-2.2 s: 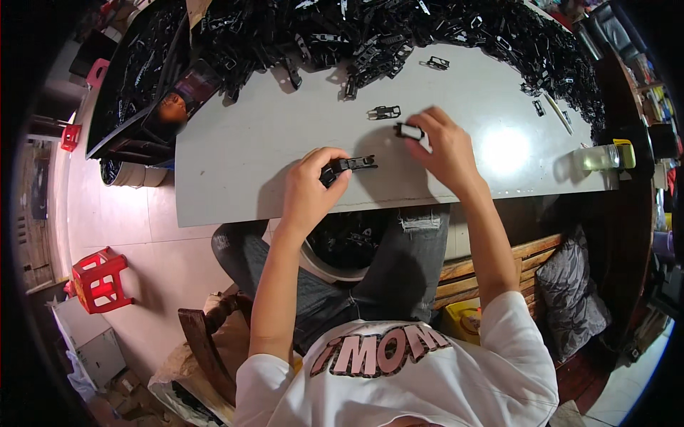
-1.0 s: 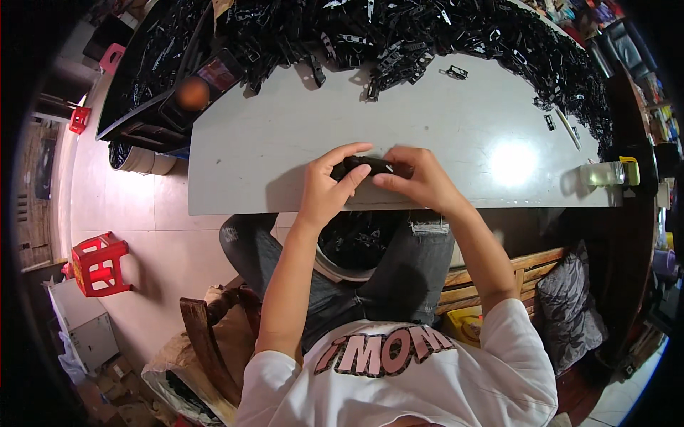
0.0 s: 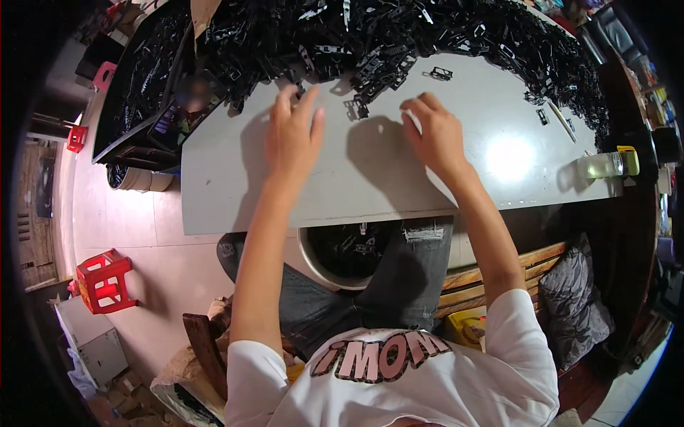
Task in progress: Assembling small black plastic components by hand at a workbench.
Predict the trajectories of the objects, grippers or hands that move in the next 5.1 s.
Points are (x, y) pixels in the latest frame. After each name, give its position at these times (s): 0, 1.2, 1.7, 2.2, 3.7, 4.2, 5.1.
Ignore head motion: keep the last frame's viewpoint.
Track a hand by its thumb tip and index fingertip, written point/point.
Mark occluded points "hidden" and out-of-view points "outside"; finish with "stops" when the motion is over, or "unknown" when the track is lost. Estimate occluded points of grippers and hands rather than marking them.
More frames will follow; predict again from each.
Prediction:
long black plastic clip body: (299, 90) (304, 122) stops
black plastic buckle frame: hidden (419, 123) (417, 127) (460, 152) stops
small black plastic cover: hidden hidden hidden (453, 86) (406, 175) (420, 189) (374, 187)
black buckle with metal loop: hidden (384, 138) hidden hidden (368, 185) (381, 188) hidden
left hand: (320, 115)/(319, 98) (373, 144)/(378, 133) (383, 156)/(385, 147) (382, 170)/(392, 155) (345, 182)/(347, 170) (376, 199)/(381, 179) (317, 138)/(300, 120)
right hand: (406, 120)/(401, 111) (428, 109)/(429, 107) (418, 130)/(421, 114) (443, 88)/(446, 80) (402, 178)/(407, 159) (415, 193)/(416, 173) (381, 200)/(373, 175)

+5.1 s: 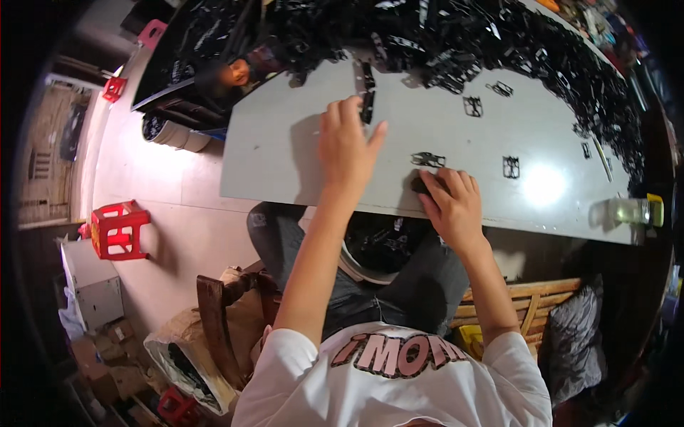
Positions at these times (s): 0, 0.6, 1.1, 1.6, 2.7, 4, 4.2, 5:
long black plastic clip body: (368, 107) (364, 146) (396, 190) (402, 198) hidden hidden hidden hidden
long black plastic clip body: (367, 75) (367, 75) (367, 75) (367, 75) (367, 75) (371, 162) (380, 161) (381, 188)
black plastic buckle frame: (472, 107) (472, 107) (472, 107) (472, 107) (445, 143) (442, 138) (442, 138) (431, 158)
left hand: (373, 125)/(360, 104) (353, 138)/(363, 128) (399, 198)/(404, 178) (408, 205)/(410, 184) (364, 103)/(361, 83) (370, 164)/(371, 153) (379, 164)/(380, 152) (383, 180)/(387, 178)
right hand: (424, 198)/(422, 172) (437, 197)/(434, 174) (423, 200)/(422, 179) (425, 211)/(417, 187) (452, 134)/(450, 127) (471, 97)/(465, 84) (460, 96)/(449, 77) (434, 166)/(434, 148)

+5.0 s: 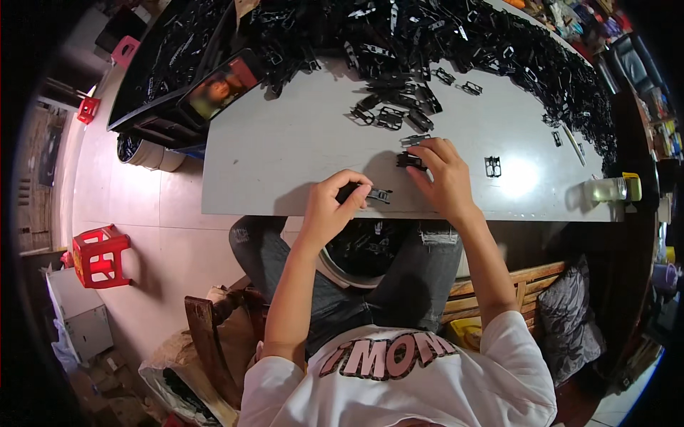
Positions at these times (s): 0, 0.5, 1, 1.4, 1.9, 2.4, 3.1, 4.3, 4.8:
black plastic buckle frame: (410, 161) (394, 185) (388, 187) (389, 191) (389, 196) hidden hidden hidden hidden
black plastic buckle frame: (493, 167) (493, 167) (493, 167) (493, 167) (493, 167) (479, 163) (418, 142) (394, 180) (375, 186)
long black plastic clip body: hidden hidden hidden hidden hidden hidden (396, 179) (358, 192) (354, 188)
left hand: (365, 186)/(368, 184) (371, 180)/(369, 178) (370, 176)/(369, 174) (381, 189)/(376, 172) (376, 199)/(380, 178) (362, 192)/(358, 192) (368, 126)/(365, 117) (354, 181)/(356, 182) (360, 176)/(357, 174)
right hand: (413, 169)/(412, 151) (399, 191)/(394, 169) (392, 197)/(387, 175) (393, 200)/(381, 177) (388, 207)/(394, 205) (476, 173)/(478, 159) (443, 132)/(422, 121) (404, 189)/(396, 173) (383, 198)/(374, 174)

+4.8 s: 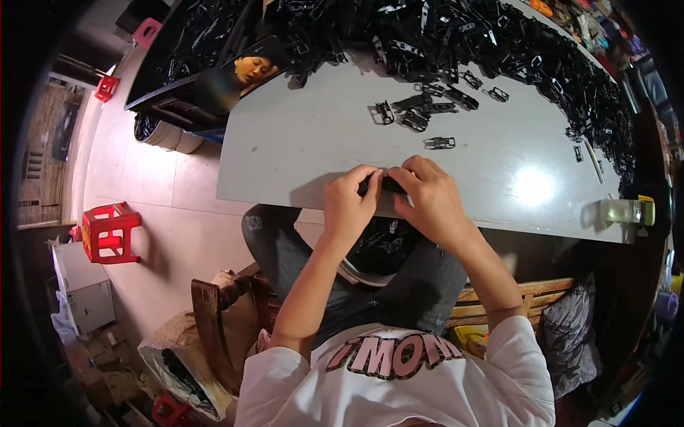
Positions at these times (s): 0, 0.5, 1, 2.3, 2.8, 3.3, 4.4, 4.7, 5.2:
long black plastic clip body: (372, 185) (385, 185) (388, 230) hidden hidden hidden hidden hidden hidden
bunch of black plastic buckles: hidden hidden hidden hidden (499, 69) (483, 102) (476, 118) stops
bunch of long black plastic pieces: hidden hidden hidden hidden hidden (403, 51) (353, 93) stops
left hand: (379, 173)/(377, 170) (388, 187)/(388, 166) (388, 231)/(390, 217) (363, 178)/(369, 174) (350, 135)/(353, 123) (425, 81)/(431, 56) (371, 165)/(374, 147) (386, 165)/(392, 153) (373, 187)/(375, 173)
right hand: (401, 197)/(393, 173) (401, 199)/(402, 175) (395, 243)/(405, 234) (492, 75)/(495, 64) (485, 71)/(497, 53) (471, 110)/(478, 86) (438, 197)/(435, 192) (467, 151)/(468, 145) (471, 170)/(479, 158)

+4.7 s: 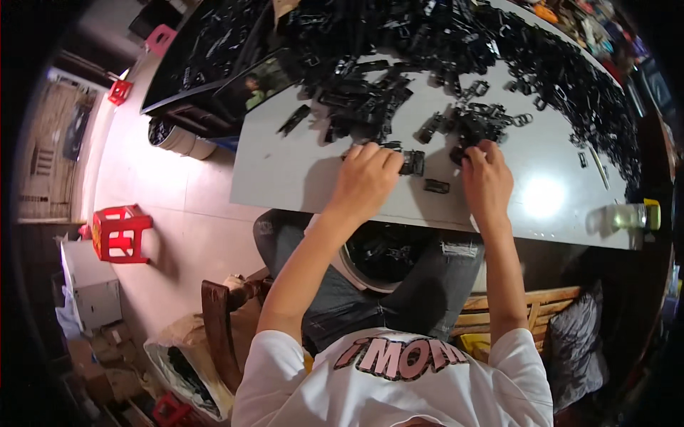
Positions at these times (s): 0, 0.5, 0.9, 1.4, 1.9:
long black plastic clip body: hidden (378, 194) (390, 206) (394, 185) (394, 185)
left hand: (391, 173)/(396, 161) (378, 194)/(380, 180) (386, 204)/(389, 194) (327, 245)/(318, 229) (294, 258)/(282, 254)
right hand: (470, 158)/(470, 152) (473, 176)/(481, 164) (442, 193)/(443, 175) (438, 193)/(440, 175) (436, 188)/(439, 172)

